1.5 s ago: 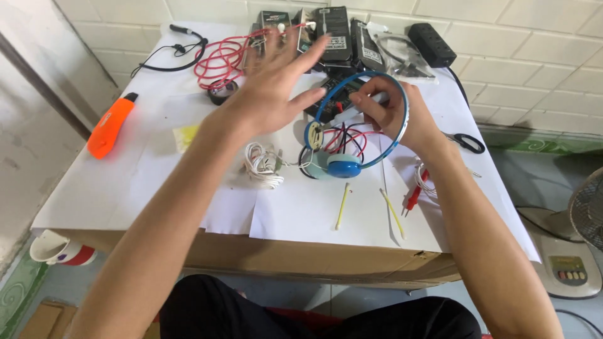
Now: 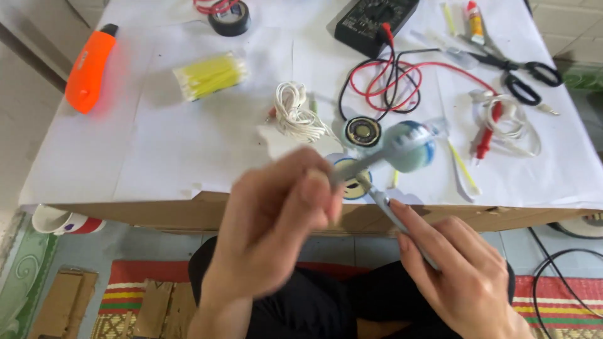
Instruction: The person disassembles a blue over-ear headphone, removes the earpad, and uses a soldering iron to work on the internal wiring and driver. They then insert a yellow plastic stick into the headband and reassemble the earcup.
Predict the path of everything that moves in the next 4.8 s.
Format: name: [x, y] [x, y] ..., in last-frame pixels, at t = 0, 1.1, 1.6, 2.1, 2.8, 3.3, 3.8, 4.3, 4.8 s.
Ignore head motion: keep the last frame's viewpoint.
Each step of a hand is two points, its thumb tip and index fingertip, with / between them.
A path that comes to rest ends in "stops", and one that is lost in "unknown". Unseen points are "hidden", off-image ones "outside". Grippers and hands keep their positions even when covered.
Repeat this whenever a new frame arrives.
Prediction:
blue headphones: [377, 158] [398, 160] [383, 146] [379, 151] [382, 152] stops
grey-blue utility knife: [400, 218] [404, 252] [417, 204] [417, 208] [409, 204] [398, 202] [395, 207] [415, 207] [402, 220]
left hand: [325, 185]/[337, 217] [357, 204]/[371, 188] [336, 187]/[356, 178] [338, 190]/[361, 177] [344, 190]/[364, 175] [338, 185]/[359, 171] [348, 194]/[363, 176] [353, 196]/[369, 175] [355, 196]/[369, 175]
right hand: [402, 234]/[398, 204] [396, 253]/[384, 221] [437, 210]/[410, 193] [406, 215]/[414, 185] [400, 196]/[402, 178] [394, 195]/[393, 176] [388, 198]/[388, 177] [418, 205]/[417, 189] [402, 217]/[403, 198]

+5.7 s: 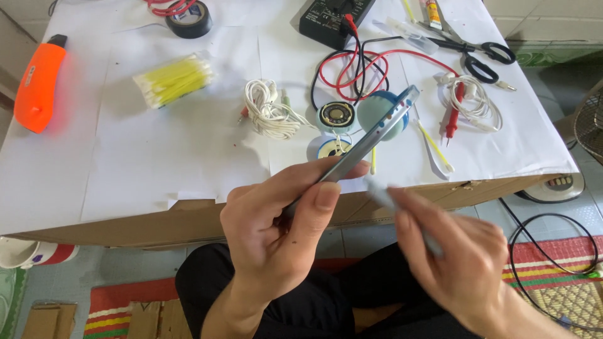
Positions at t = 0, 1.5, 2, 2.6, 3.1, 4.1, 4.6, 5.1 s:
blue headphones: [360, 143] [374, 136] [369, 135] [350, 138] [358, 118] [397, 154] [405, 161] [401, 157]
grey-blue utility knife: [400, 215] [388, 183] [401, 197] [376, 203] [389, 195] [412, 214] [406, 205] [398, 212]
left hand: [340, 191]/[351, 166] [335, 193]/[358, 175] [330, 191]/[351, 172] [323, 185]/[343, 167] [315, 168]/[335, 148] [341, 135]/[358, 125] [352, 150]/[368, 137] [357, 149]/[370, 137]
right hand: [404, 211]/[397, 191] [387, 184]/[383, 166] [407, 199]/[400, 183] [367, 202]/[363, 181] [389, 201]/[382, 181] [405, 213]/[393, 202] [401, 204]/[393, 195] [377, 201]/[373, 189]

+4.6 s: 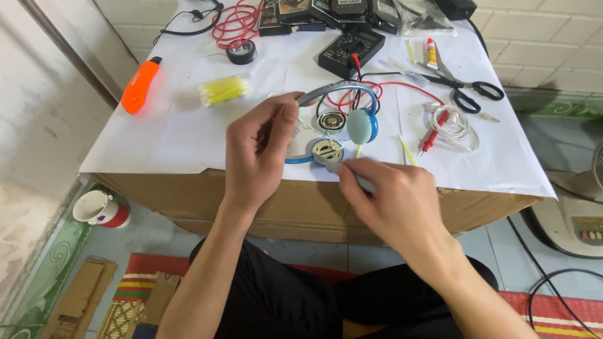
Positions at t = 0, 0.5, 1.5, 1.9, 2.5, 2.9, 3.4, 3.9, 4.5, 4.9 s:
blue headphones: [330, 124] [328, 122] [327, 120] [324, 121] [318, 122] stops
grey-blue utility knife: [353, 175] [348, 181] [351, 166] [357, 179] [353, 182] [352, 189] [355, 171] [351, 168] [355, 185] [341, 179]
right hand: [347, 171]/[346, 168] [333, 169]/[335, 164] [357, 172]/[358, 159] [353, 179]/[351, 165] [357, 182]/[357, 172] [358, 184]/[354, 175] [358, 174]/[356, 161] [348, 161]/[348, 149] [352, 182]/[346, 169] [344, 177]/[342, 167]

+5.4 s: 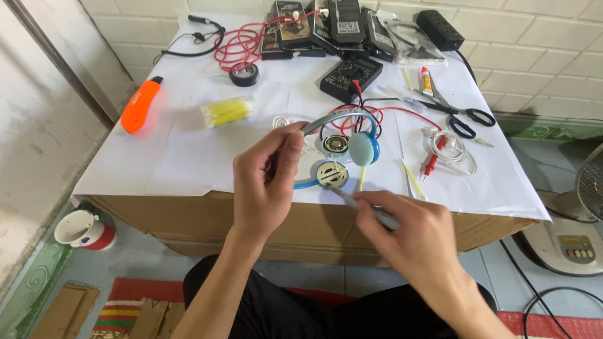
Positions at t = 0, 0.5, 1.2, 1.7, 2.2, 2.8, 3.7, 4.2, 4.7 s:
blue headphones: [334, 147] [321, 148] [322, 145] [328, 145] [313, 137] [282, 139] [284, 156] stops
grey-blue utility knife: [367, 209] [369, 199] [357, 207] [342, 203] [420, 185] [417, 158] stops
bag of yellow cotton swabs: [227, 112] [227, 112] [227, 112] [227, 112] [227, 112] [227, 112] [195, 114] [366, 304] [368, 318]
left hand: [304, 139]/[313, 129] [299, 141]/[309, 132] [302, 142]/[311, 134] [303, 141]/[311, 133] [264, 116]/[285, 121] [238, 121]/[236, 144] [216, 139]/[200, 121] outside/[359, 266] outside/[379, 280]
right hand: [364, 208]/[359, 198] [374, 199]/[370, 190] [355, 205]/[352, 197] [344, 201]/[340, 189] [424, 198]/[433, 171] [338, 178]/[341, 160] unknown

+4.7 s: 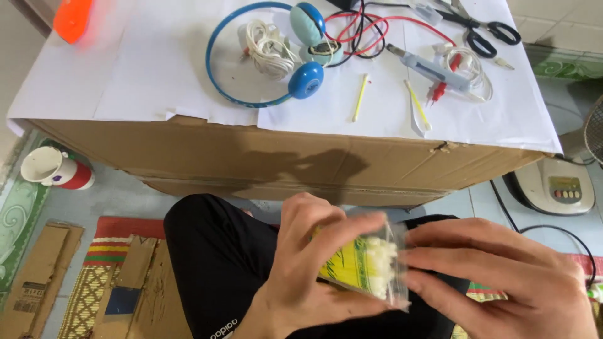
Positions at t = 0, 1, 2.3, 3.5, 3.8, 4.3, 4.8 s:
blue headphones: [268, 55] [268, 55] [268, 55] outside [304, 22] [313, 25] [312, 24]
bag of yellow cotton swabs: [363, 262] [365, 268] outside [138, 13] stops
yellow cotton swab: hidden hidden [536, 213] [358, 55] [361, 73] [333, 54] [324, 54]
left hand: [405, 300]/[379, 219] [390, 277]/[391, 229] outside outside [250, 65]/[243, 20] [281, 98]/[267, 55] [292, 109]/[276, 64]
right hand: [412, 284]/[410, 262] [384, 279]/[391, 274] [543, 216]/[528, 193] [367, 47]/[358, 48] [366, 73]/[364, 64] [340, 56]/[345, 40] [325, 57]/[329, 44]

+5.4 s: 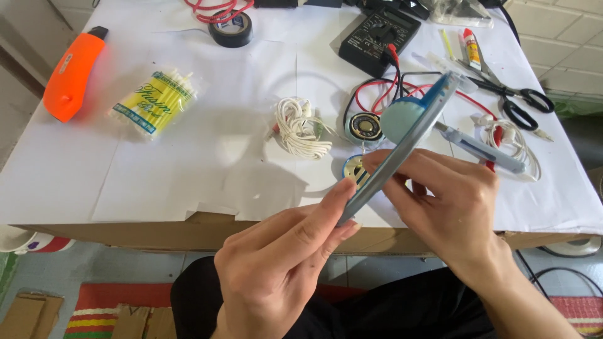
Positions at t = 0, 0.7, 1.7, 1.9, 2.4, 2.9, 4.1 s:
blue headphones: [396, 149] [381, 143] [392, 151] [393, 152] [387, 146] [384, 141] [400, 148]
yellow cotton swab: [369, 167] [383, 156] [373, 166] [374, 165] [381, 165] [386, 173] [405, 174]
left hand: [349, 223]/[347, 185] [346, 224]/[342, 185] [358, 234]/[352, 191] [358, 234]/[356, 193] [344, 224]/[336, 186] [336, 219]/[331, 180] [343, 218]/[340, 183]
right hand: [379, 175]/[372, 158] [384, 167]/[384, 151] [378, 170]/[373, 156] [382, 167]/[376, 153] [378, 176]/[380, 162] [382, 177]/[386, 172] [400, 176]/[403, 164]

